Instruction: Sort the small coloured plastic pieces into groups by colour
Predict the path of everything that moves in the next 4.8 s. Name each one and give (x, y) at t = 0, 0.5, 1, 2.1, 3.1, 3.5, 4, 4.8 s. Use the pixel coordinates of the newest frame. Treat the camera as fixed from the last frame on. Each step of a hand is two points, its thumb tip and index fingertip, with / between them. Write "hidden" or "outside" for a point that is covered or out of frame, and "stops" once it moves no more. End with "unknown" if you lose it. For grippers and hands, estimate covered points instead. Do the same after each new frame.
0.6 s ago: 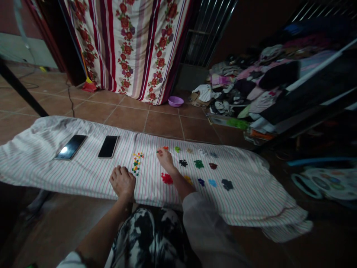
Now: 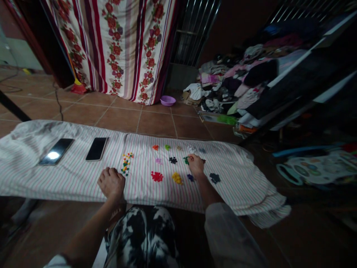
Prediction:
small green plastic piece: hidden hidden hidden (128, 166) (173, 160) (189, 159) (189, 160) hidden
right hand: (190, 159)/(188, 158) (192, 160)/(188, 158) (174, 156)/(170, 155) (131, 169)/(126, 168) (173, 161)/(172, 160) (192, 160)/(189, 159) (192, 160)/(189, 159) (130, 175)/(128, 171)

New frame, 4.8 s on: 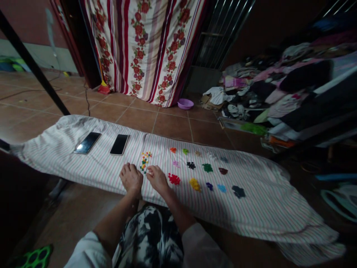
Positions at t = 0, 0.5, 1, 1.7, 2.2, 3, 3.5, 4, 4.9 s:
small green plastic piece: (145, 173) (144, 174) (162, 171) (211, 171) hidden hidden hidden hidden hidden
small green plastic piece: hidden hidden hidden hidden hidden (143, 169) (143, 169) (144, 170) (189, 167)
right hand: (148, 174)/(146, 170) (146, 174)/(144, 174) (165, 176)/(161, 172) (214, 175)/(211, 171) (213, 176)/(210, 171) (144, 172)/(142, 169) (143, 172)/(143, 170) (145, 172)/(144, 171) (191, 171)/(188, 166)

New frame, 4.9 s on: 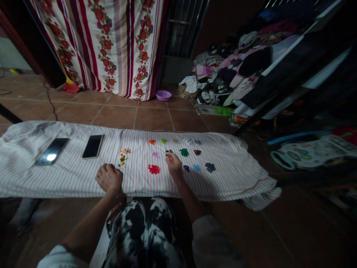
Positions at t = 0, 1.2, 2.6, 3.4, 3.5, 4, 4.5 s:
small green plastic piece: (166, 154) (188, 154) hidden hidden hidden hidden hidden
small green plastic piece: hidden hidden (120, 162) (170, 154) (181, 152) (188, 152) (189, 152)
right hand: (168, 157)/(165, 154) (191, 157)/(189, 155) (120, 166)/(118, 165) (171, 157)/(169, 154) (183, 155)/(181, 152) (192, 154)/(188, 152) (191, 155)/(188, 152)

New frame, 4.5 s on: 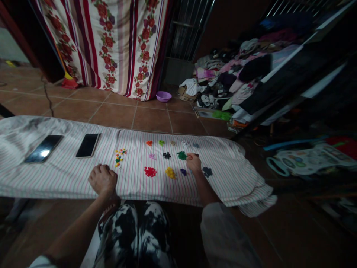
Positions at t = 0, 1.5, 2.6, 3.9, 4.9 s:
small green plastic piece: hidden hidden (123, 163) (176, 155) hidden
right hand: (189, 159)/(185, 155) (125, 163)/(119, 157) (124, 165)/(123, 163) (178, 159)/(174, 155) (183, 158)/(182, 153)

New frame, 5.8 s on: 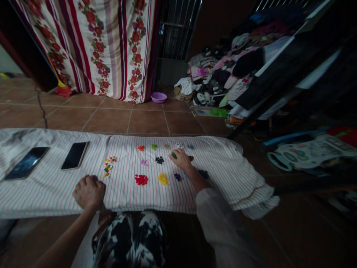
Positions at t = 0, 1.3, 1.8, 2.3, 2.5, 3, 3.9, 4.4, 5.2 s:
right hand: (170, 156)/(171, 154) (178, 165)/(176, 161) (177, 164)/(176, 161) (178, 164)/(177, 161) (178, 163)/(177, 159) (176, 164)/(175, 159) (176, 161)/(177, 155) (169, 160)/(168, 155) (182, 158)/(176, 153)

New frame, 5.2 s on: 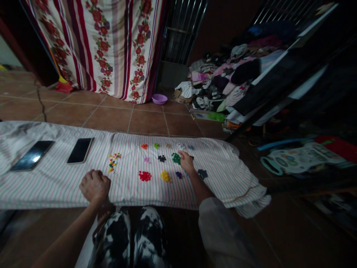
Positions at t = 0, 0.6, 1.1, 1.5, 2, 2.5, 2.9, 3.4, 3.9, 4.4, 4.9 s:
small green plastic piece: hidden hidden hidden hidden hidden hidden hidden (115, 160) (131, 162) (163, 159) (180, 159)
left hand: (102, 175)/(100, 173) (102, 177)/(100, 173) (103, 199)/(106, 194) (107, 204)/(108, 200) (103, 177)/(106, 174) (101, 175)/(104, 171) stops
right hand: (183, 158)/(178, 153) (180, 170)/(175, 166) (166, 184)/(160, 180) (152, 191)/(145, 187) (129, 173)/(124, 171) (115, 166)/(110, 166) (115, 166)/(110, 166) (118, 164)/(112, 162) (134, 165)/(129, 164) (165, 163)/(161, 159) (181, 160)/(179, 158)

